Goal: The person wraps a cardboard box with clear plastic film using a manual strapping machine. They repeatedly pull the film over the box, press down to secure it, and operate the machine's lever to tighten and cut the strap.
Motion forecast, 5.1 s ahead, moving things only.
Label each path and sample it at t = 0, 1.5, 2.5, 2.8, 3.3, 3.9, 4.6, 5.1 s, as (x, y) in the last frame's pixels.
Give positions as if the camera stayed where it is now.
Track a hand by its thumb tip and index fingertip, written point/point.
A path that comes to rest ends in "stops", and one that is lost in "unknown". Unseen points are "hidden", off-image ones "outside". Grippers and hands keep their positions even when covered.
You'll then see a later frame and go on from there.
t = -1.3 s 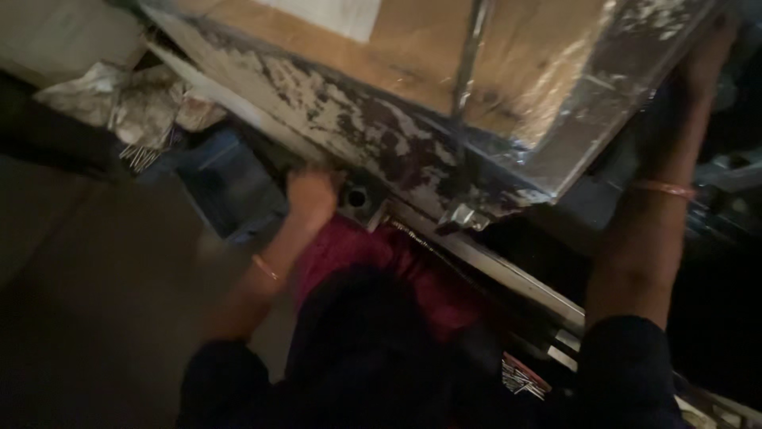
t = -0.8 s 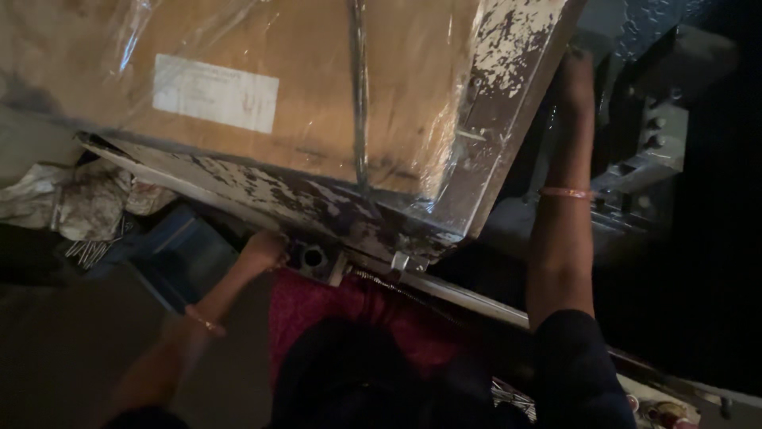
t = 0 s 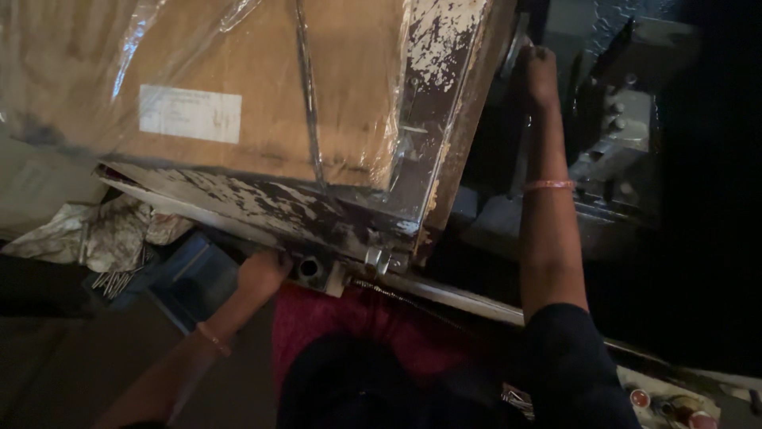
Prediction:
sliding machine door with plastic-wrapped cardboard cover: (143, 95) (219, 93) (537, 187) (561, 188) (573, 152) stops
steel pin: hidden hidden hidden hidden outside (505, 310) (442, 137) (454, 123)
left hand: (289, 257)/(278, 263) (420, 268)/(386, 226) (639, 392)/(616, 315) (662, 395)/(657, 319) (591, 425)/(622, 386) (514, 322)/(526, 326) (437, 130)/(462, 91) (458, 123)/(463, 60)
right hand: (520, 22)/(510, 50) (573, 219)/(529, 212) outside outside outside (633, 403)/(623, 378) outside outside

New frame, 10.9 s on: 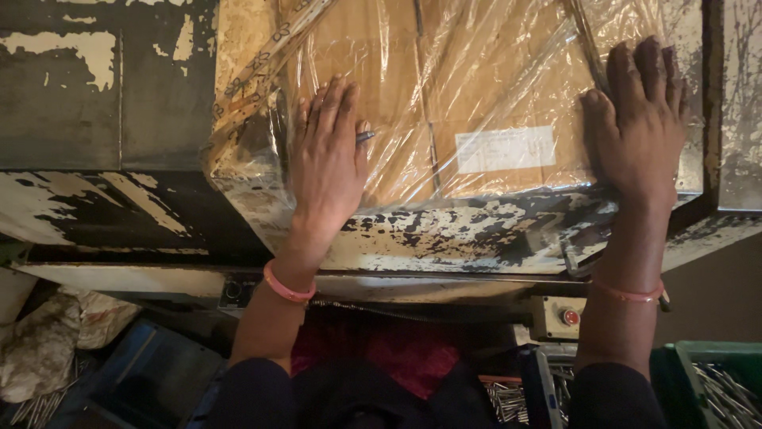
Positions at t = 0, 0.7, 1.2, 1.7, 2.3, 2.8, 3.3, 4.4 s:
sliding machine door with plastic-wrapped cardboard cover: (442, 133) (442, 133) (442, 133) (442, 133) (415, 125) (408, 121) (147, 134) (74, 159)
steel pin: (364, 136) (362, 134) (361, 137) (524, 240) (635, 260) (672, 285) (475, 234) (409, 78)
left hand: (361, 133)/(346, 84) (358, 126)/(344, 86) (362, 138)/(351, 89) (536, 230)/(564, 205) (603, 250)/(594, 251) (603, 233)/(585, 248) (376, 230)/(374, 241) (331, 260)/(330, 270)
right hand: (593, 93)/(623, 44) (592, 91)/(620, 42) (586, 102)/(619, 54) (569, 230)/(594, 193) (658, 280)/(650, 263) (703, 289)/(688, 281) (496, 237)/(486, 229) (408, 51)/(406, 59)

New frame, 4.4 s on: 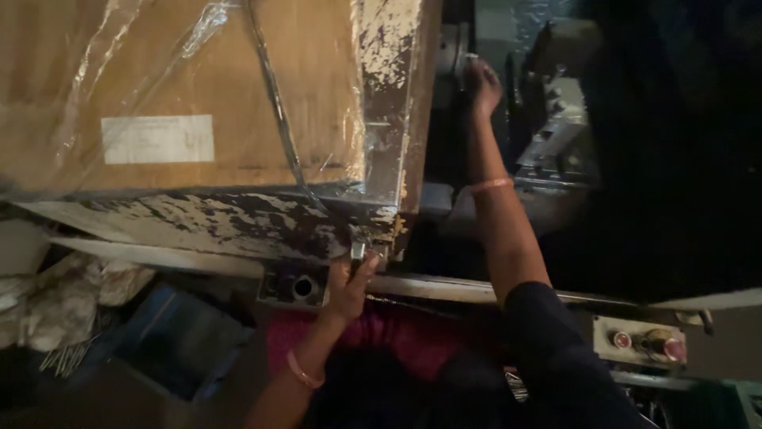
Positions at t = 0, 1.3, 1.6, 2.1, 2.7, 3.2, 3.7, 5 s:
sliding machine door with plastic-wrapped cardboard cover: (101, 123) (101, 123) (101, 123) (101, 123) (101, 123) (101, 123) (139, 114) (606, 224)
steel pin: hidden hidden hidden hidden hidden (464, 127) (482, 172) hidden
left hand: (373, 259)/(370, 269) (334, 285)/(322, 267) (272, 301)/(270, 296) (280, 300)/(277, 301) (273, 291)/(260, 297) (333, 271)/(334, 254) (345, 250)/(304, 227) (659, 348)/(650, 283)

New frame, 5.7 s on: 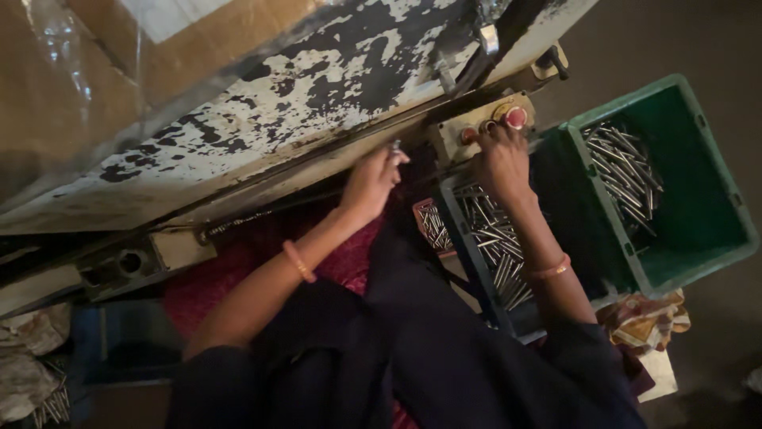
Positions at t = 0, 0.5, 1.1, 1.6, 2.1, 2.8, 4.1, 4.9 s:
steel pin: (394, 150) (243, 145) outside outside outside outside outside outside
left hand: (397, 156)/(404, 160) (252, 138)/(257, 125) outside outside (29, 3)/outside outside outside outside
right hand: (481, 153)/(473, 130) (512, 92)/(511, 83) outside outside outside outside outside unknown

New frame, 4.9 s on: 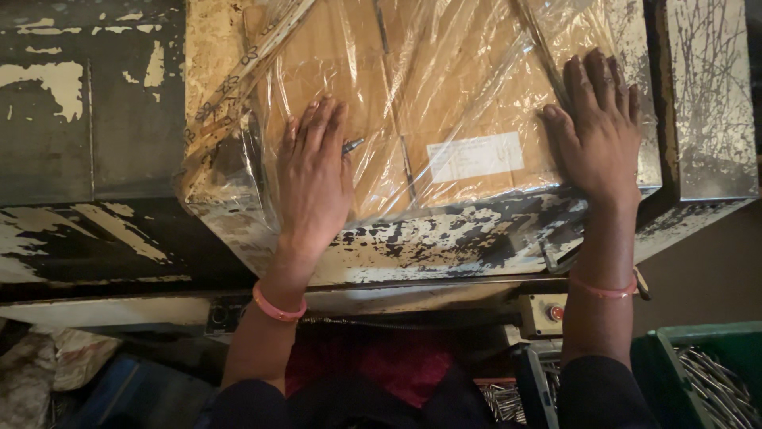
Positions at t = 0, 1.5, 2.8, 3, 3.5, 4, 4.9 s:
sliding machine door with plastic-wrapped cardboard cover: (416, 145) (416, 145) (416, 145) (416, 145) (416, 145) (392, 136) (85, 166)
steel pin: (352, 145) (351, 144) (339, 134) (339, 134) (547, 265) (669, 255) (437, 181)
left hand: (347, 156)/(337, 105) (345, 153)/(336, 105) (340, 141)/(324, 96) (340, 138)/(327, 94) (563, 245)/(579, 218) (595, 241)/(587, 248) (327, 254)/(326, 271)

